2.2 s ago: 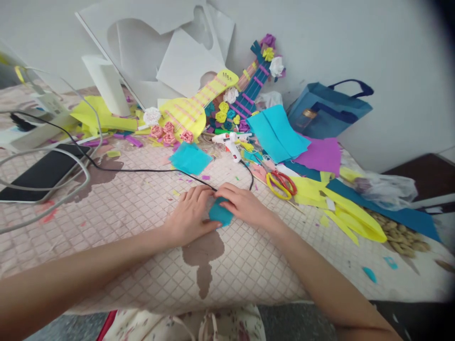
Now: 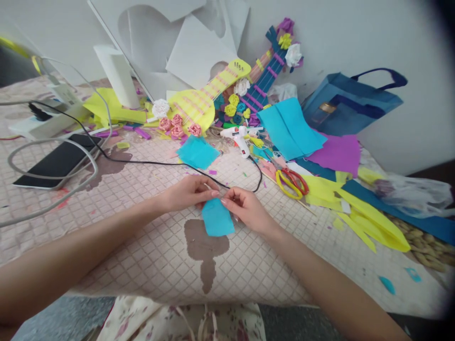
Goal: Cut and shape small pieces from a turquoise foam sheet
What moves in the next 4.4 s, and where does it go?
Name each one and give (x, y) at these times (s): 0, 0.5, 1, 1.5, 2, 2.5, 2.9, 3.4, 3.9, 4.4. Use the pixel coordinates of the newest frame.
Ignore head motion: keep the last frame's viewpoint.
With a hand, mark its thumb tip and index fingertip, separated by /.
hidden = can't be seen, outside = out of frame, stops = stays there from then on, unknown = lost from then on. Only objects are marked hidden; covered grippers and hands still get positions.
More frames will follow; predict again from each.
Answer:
small turquoise foam piece: (218, 218) (218, 216) (217, 216) (216, 212) (213, 208) (214, 206) (217, 203) stops
thin wooden stick: (209, 189) (209, 191) (209, 186) (205, 187) (201, 184) hidden hidden hidden hidden hidden
left hand: (220, 199)/(218, 195) (215, 208)/(217, 195) (219, 195)/(216, 191) (216, 201)/(215, 190) (210, 193)/(209, 185) (205, 200)/(212, 198) (206, 209)/(214, 198) (209, 213)/(214, 200) (208, 216)/(210, 219) (211, 213)/(212, 217)
right hand: (220, 200)/(227, 205) (222, 203)/(224, 198) (222, 204)/(224, 196) (225, 208)/(226, 195) (234, 210)/(225, 200) (233, 210)/(223, 205) (232, 213)/(225, 203) (229, 215)/(223, 213) (230, 218)/(227, 217) (227, 215)/(227, 216)

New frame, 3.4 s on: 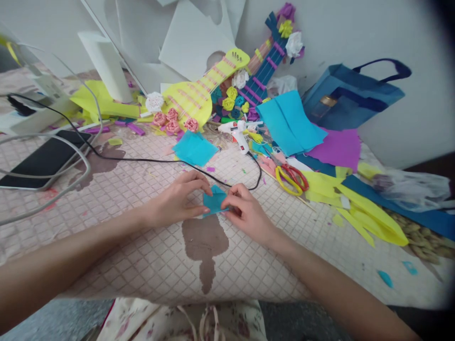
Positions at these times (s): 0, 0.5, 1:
left hand: (207, 211)/(213, 198) (206, 215)/(208, 218) (210, 212)/(211, 216)

